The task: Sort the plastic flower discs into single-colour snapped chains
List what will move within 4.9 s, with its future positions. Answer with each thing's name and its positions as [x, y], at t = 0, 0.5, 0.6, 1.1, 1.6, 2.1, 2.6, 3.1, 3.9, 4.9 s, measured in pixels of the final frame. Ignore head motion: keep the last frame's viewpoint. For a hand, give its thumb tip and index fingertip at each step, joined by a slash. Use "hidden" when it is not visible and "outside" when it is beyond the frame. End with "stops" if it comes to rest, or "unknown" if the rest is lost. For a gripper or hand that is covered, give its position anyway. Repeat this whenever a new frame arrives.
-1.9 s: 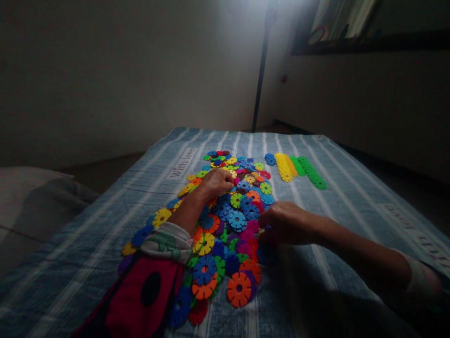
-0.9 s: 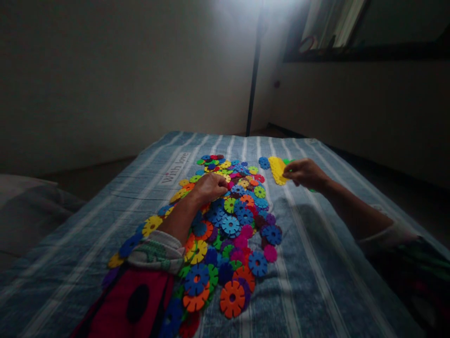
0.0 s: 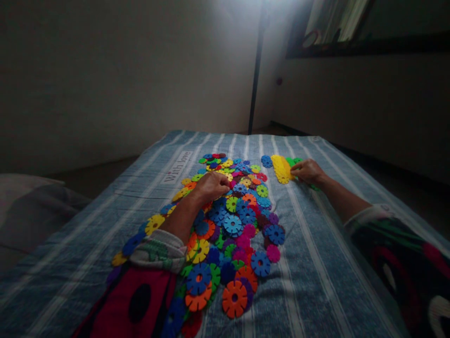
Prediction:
yellow flower disc: hidden hidden hidden hidden [252, 228] [252, 229] [251, 222] [286, 185] [293, 176] [291, 180]
right hand: [292, 173]/[290, 173] [292, 181]/[293, 182] [292, 180]/[293, 182] [276, 196]/[277, 198] [259, 237]/[248, 226] [260, 232]/[257, 232] [258, 221]/[259, 229] [288, 185]/[287, 190] [298, 174]/[296, 177] [255, 215]/[250, 214]

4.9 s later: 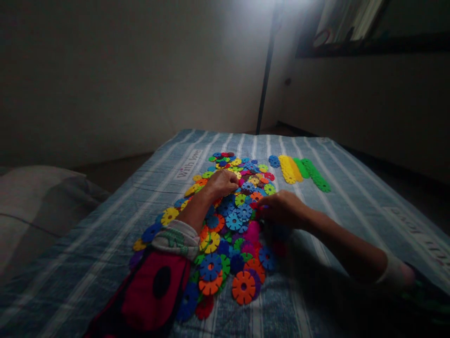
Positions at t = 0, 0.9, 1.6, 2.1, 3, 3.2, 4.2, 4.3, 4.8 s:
green flower disc: [225, 264] [225, 269] [222, 250] [303, 174] [328, 184] [328, 185] [327, 189] stops
right hand: [263, 211]/[258, 210] [234, 277]/[227, 266] [232, 247]/[228, 253] [305, 173]/[303, 176] [324, 180]/[326, 182] [324, 180]/[324, 183] [256, 217]/[251, 213] [256, 218]/[250, 212] [270, 203]/[271, 206]

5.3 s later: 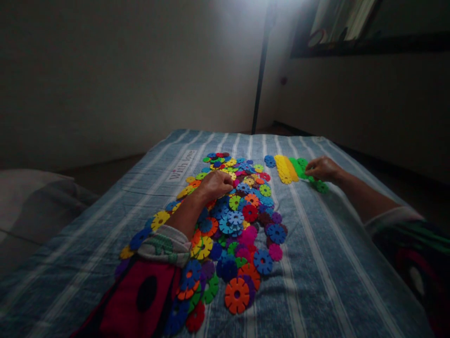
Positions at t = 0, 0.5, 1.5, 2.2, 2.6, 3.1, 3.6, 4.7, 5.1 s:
green flower disc: [233, 248] [233, 248] [234, 249] [237, 243] [300, 175] stops
green flower disc: hidden hidden hidden hidden [240, 265] [240, 265] [240, 265] [240, 262] [265, 217]
right hand: [304, 174]/[305, 175] [305, 172]/[303, 171] [239, 249]/[237, 250] [244, 241]/[243, 248] [297, 173]/[298, 176] [303, 173]/[302, 174] [303, 173]/[302, 174] [244, 266]/[243, 268] [267, 211]/[271, 216]

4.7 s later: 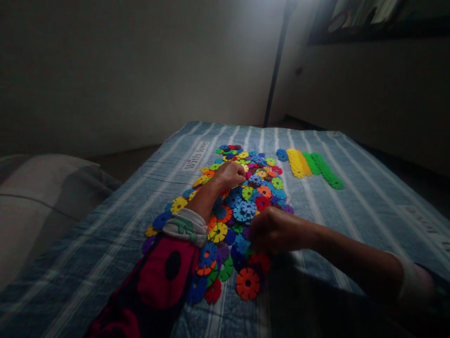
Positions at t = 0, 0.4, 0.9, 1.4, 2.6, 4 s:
green flower disc: [251, 247] [277, 207] [342, 179] [337, 184] stops
right hand: [256, 249]/[255, 251] [280, 201]/[284, 205] [341, 172]/[345, 178] [334, 179]/[339, 183] [327, 187]/[333, 183] [332, 186]/[335, 180]

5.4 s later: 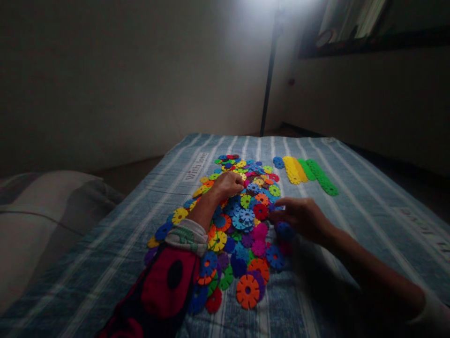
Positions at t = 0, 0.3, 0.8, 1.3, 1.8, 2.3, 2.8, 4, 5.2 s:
green flower disc: hidden hidden [238, 232] [238, 227] [289, 203] [333, 182] [332, 189] hidden [332, 191]
green flower disc: hidden hidden hidden hidden hidden hidden hidden [249, 255] [256, 244]
right hand: [275, 212]/[273, 210] [241, 231]/[242, 220] [246, 235]/[240, 226] [237, 235]/[239, 234] [274, 190]/[270, 197] [336, 176]/[335, 184] [334, 183]/[330, 188] [307, 196]/[306, 188] [258, 241]/[257, 245]

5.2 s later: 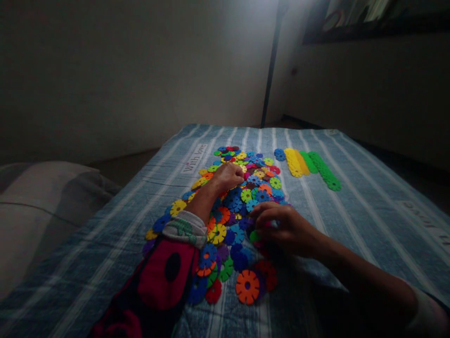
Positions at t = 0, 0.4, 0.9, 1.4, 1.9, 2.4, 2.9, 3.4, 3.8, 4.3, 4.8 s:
green flower disc: [255, 236] [260, 218] [269, 205] [269, 205] [267, 206] [268, 207] [267, 206] [315, 167] [315, 168] [312, 169] hidden
right hand: [258, 233]/[257, 237] [263, 216]/[264, 222] [276, 203]/[275, 208] [275, 202]/[274, 209] [274, 203]/[272, 209] [273, 204]/[271, 210] [275, 203]/[272, 209] [314, 167]/[311, 172] [318, 165]/[315, 167] [315, 166]/[312, 167] [298, 179]/[294, 181]

